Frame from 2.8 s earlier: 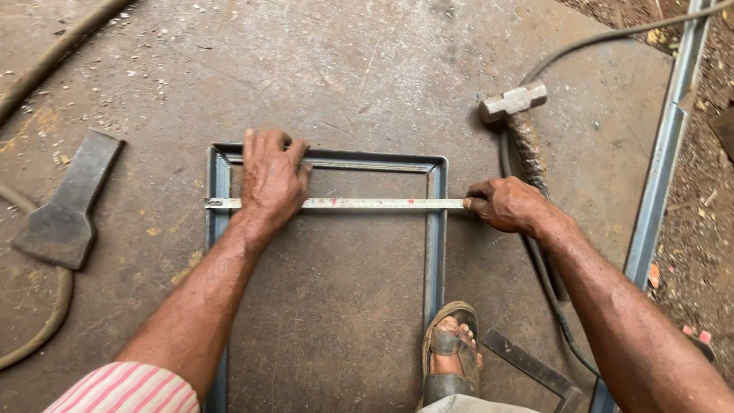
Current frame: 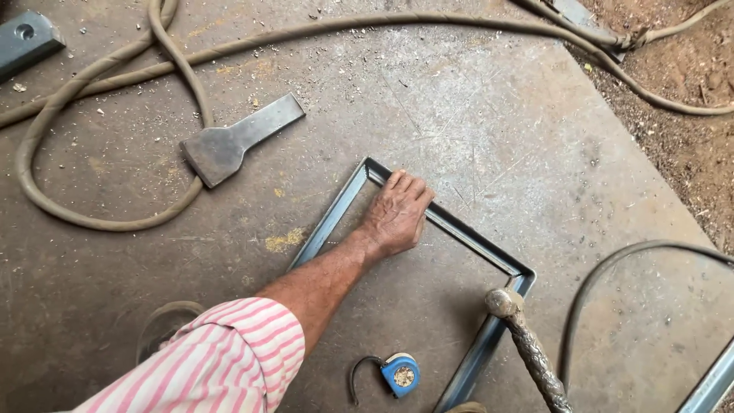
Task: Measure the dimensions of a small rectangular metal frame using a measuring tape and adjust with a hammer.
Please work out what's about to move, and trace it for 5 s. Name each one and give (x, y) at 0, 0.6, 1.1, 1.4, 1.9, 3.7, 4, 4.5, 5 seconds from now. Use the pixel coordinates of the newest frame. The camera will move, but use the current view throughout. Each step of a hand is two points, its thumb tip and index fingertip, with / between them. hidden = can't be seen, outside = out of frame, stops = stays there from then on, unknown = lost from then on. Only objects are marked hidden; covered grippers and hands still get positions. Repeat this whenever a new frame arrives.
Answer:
steel-headed hammer: hidden hidden (583, 358) (600, 336) stops
blue tape measure: (400, 374) (400, 374) (400, 374) (400, 374) (473, 323) hidden (515, 340) (502, 328) (527, 320)
left hand: (422, 211)/(430, 193) (420, 205)/(432, 191) (420, 212)/(436, 197) (420, 208)/(434, 196) (437, 218)/(448, 195) (456, 221)/(454, 204) (479, 210)/(455, 199) (476, 211)/(445, 207) (466, 212)/(434, 210)

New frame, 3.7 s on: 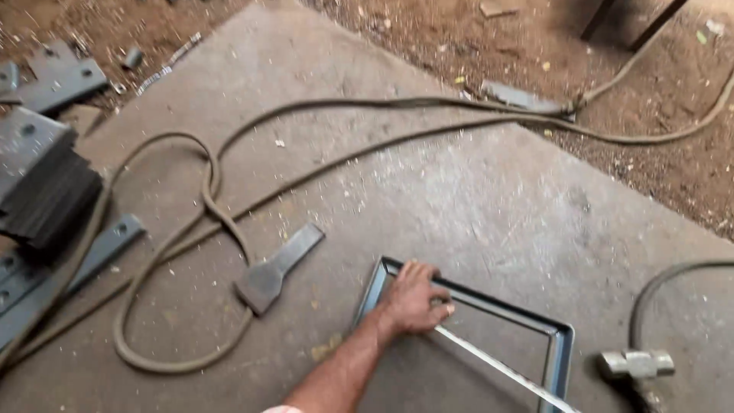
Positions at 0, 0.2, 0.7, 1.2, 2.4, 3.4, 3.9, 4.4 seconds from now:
blue tape measure: hidden outside outside (576, 401) (603, 393) outside outside hidden
left hand: (451, 311)/(449, 296) (464, 296)/(446, 291) (465, 297)/(443, 300) (458, 300)/(434, 306) (452, 301)/(435, 306) (428, 289)/(414, 282) (457, 304)/(457, 299) (427, 311)/(436, 290)

